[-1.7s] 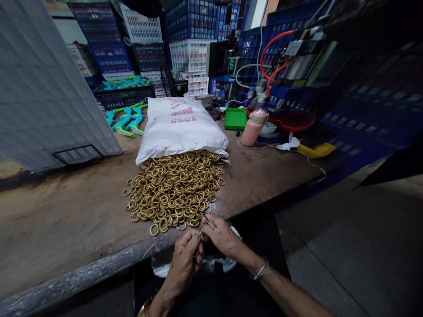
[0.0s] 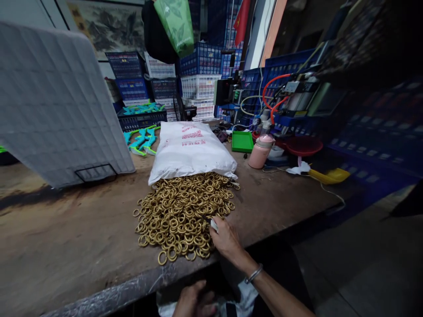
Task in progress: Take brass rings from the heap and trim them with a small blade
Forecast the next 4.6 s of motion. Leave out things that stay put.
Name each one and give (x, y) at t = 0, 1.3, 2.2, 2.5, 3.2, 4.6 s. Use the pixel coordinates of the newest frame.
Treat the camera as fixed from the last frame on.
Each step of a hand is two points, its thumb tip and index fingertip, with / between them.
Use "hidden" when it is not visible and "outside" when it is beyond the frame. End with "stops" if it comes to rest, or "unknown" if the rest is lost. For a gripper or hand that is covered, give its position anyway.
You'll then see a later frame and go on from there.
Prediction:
small blade with white handle: (213, 225) (219, 250) (223, 241) (214, 227) (220, 248) (221, 246)
brass ring: hidden (207, 254) (210, 262) (205, 265) hidden hidden
brass ring: hidden hidden hidden hidden (208, 248) (211, 262)
right hand: (213, 225)/(212, 227) (209, 249)/(212, 258) (227, 246)/(219, 242) (215, 230)/(214, 227) (214, 247)/(213, 248) (227, 253)/(219, 248)

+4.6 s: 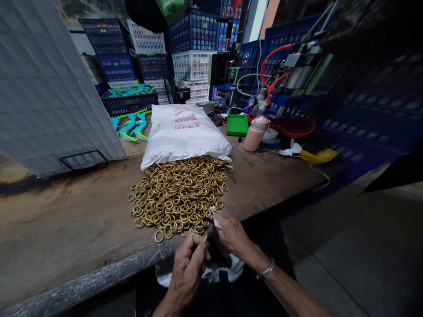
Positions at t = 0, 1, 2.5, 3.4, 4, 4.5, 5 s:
small blade with white handle: (215, 223) (213, 206) (216, 223) (211, 238) (210, 213) (214, 208) (215, 225)
brass ring: hidden hidden (204, 230) (202, 237) (204, 247) hidden hidden
handful of brass rings: hidden (204, 253) hidden hidden (198, 267) hidden hidden
left hand: (206, 239)/(205, 251) (208, 233)/(211, 235) (202, 232)/(205, 241) (202, 237)/(201, 250) (204, 244)/(206, 246) unknown
right hand: (221, 229)/(213, 225) (215, 209)/(213, 208) (205, 224)/(208, 232) (217, 241)/(210, 243) (211, 216)/(209, 207) (214, 208)/(212, 208) (205, 224)/(206, 228)

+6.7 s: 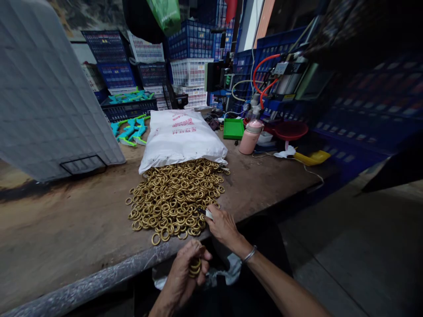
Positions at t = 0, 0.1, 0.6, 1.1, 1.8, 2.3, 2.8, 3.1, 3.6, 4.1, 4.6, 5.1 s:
small blade with white handle: (208, 213) (206, 213) (214, 215) (213, 227) (210, 241) (206, 241) (214, 237) (211, 218) (209, 215) (208, 216) (211, 212) (214, 218)
brass ring: hidden hidden (205, 222) (204, 239) (201, 239) (199, 244) (206, 252) (199, 260) (196, 258) hidden hidden hidden
left hand: (200, 241)/(204, 248) (200, 242)/(203, 244) (201, 236)/(201, 231) (205, 241)/(206, 245) (201, 239)/(200, 245) (201, 241)/(199, 248) (205, 253)/(202, 263) (199, 242)/(202, 254) (197, 242)/(199, 246) (197, 238)/(200, 246) (201, 235)/(203, 235) (208, 235)/(212, 230)
right hand: (208, 217)/(207, 214) (208, 216)/(207, 214) (209, 219)/(212, 224) (204, 231)/(207, 241) (209, 242)/(208, 248) (213, 243)/(208, 243) (218, 242)/(214, 244) (213, 222)/(210, 216) (213, 218)/(209, 218) (214, 219)/(209, 218) (215, 216)/(210, 214) (207, 226)/(208, 229)

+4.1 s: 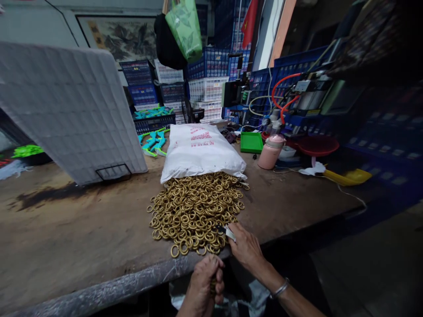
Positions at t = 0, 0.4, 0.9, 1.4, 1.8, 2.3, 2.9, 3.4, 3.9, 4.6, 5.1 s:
small blade with white handle: (228, 232) (231, 229) (235, 236) (237, 242) (239, 235) (232, 247) (232, 248) (231, 236) (237, 237) (237, 255) (234, 253)
brass ring: hidden hidden (227, 244) (225, 243) (228, 244) (227, 243) (226, 248) (222, 265) hidden hidden hidden
brass ring: hidden hidden hidden hidden hidden hidden hidden hidden (230, 241) (225, 254) (223, 255)
left hand: (218, 256)/(221, 265) (223, 253)/(223, 253) (230, 253)/(234, 249) (229, 244)/(230, 260) (229, 245)/(230, 253) (228, 242)/(229, 251) (229, 249)/(229, 266) (224, 260)/(225, 270) (223, 259)/(222, 265) (221, 253)/(223, 262) (225, 259)/(227, 271)
right hand: (234, 237)/(229, 235) (236, 234)/(230, 231) (229, 244)/(229, 248) (227, 240)/(230, 251) (230, 236)/(234, 248) (240, 256)/(231, 252) (243, 256)/(232, 250) (234, 240)/(231, 233) (237, 240)/(233, 237) (230, 252)/(230, 255) (226, 253)/(231, 259)

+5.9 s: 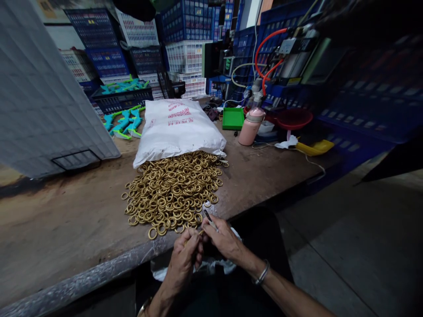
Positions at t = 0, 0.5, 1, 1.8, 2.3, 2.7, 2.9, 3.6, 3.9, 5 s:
small blade with white handle: (211, 221) (208, 236) (212, 225) (201, 208) (207, 217) (212, 215) (212, 225) (211, 222) (210, 224) (207, 213)
brass ring: (200, 232) (197, 234) (204, 249) hidden hidden hidden hidden hidden hidden hidden
brass ring: hidden hidden hidden hidden hidden (203, 221) (201, 226) (201, 229) (199, 231) (193, 241)
left hand: (199, 232)/(200, 241) (198, 234)/(197, 244) (203, 250)/(202, 260) (196, 244)/(197, 246) (203, 248)/(206, 250) (204, 233)/(202, 228) (204, 229)/(203, 226) (202, 230)/(203, 234) (199, 234)/(201, 242) (195, 239)/(199, 245)
right hand: (205, 223)/(204, 231) (209, 238)/(204, 241) (215, 230)/(209, 229) (207, 211)/(205, 208) (208, 218)/(206, 212) (208, 216)/(209, 221) (204, 226)/(213, 234) (202, 224)/(206, 234) (200, 225)/(200, 235) (210, 217)/(206, 213)

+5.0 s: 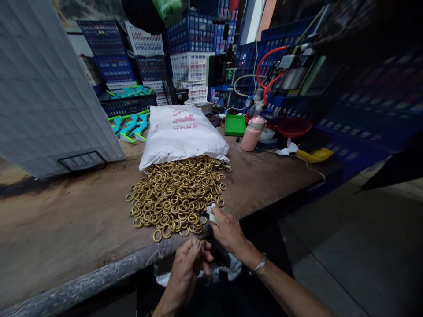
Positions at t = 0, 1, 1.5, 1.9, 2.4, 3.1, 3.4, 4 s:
small blade with white handle: (211, 217) (207, 225) (213, 216) (212, 223) (210, 230) (209, 212) (207, 211) (210, 228)
brass ring: hidden (201, 228) (201, 225) (201, 228) (199, 231) (199, 238) (197, 240) hidden
left hand: (202, 242)/(205, 248) (205, 222)/(205, 229) (204, 226)/(206, 233) (200, 228)/(202, 243) (197, 229)/(198, 238) (199, 235)/(202, 245) (196, 238)/(200, 234) (199, 234)/(199, 241)
right hand: (214, 221)/(211, 217) (209, 225)/(206, 224) (205, 219)/(210, 231) (205, 226)/(205, 231) (207, 230)/(207, 236) (213, 217)/(209, 213) (213, 214)/(209, 211) (201, 229)/(205, 235)

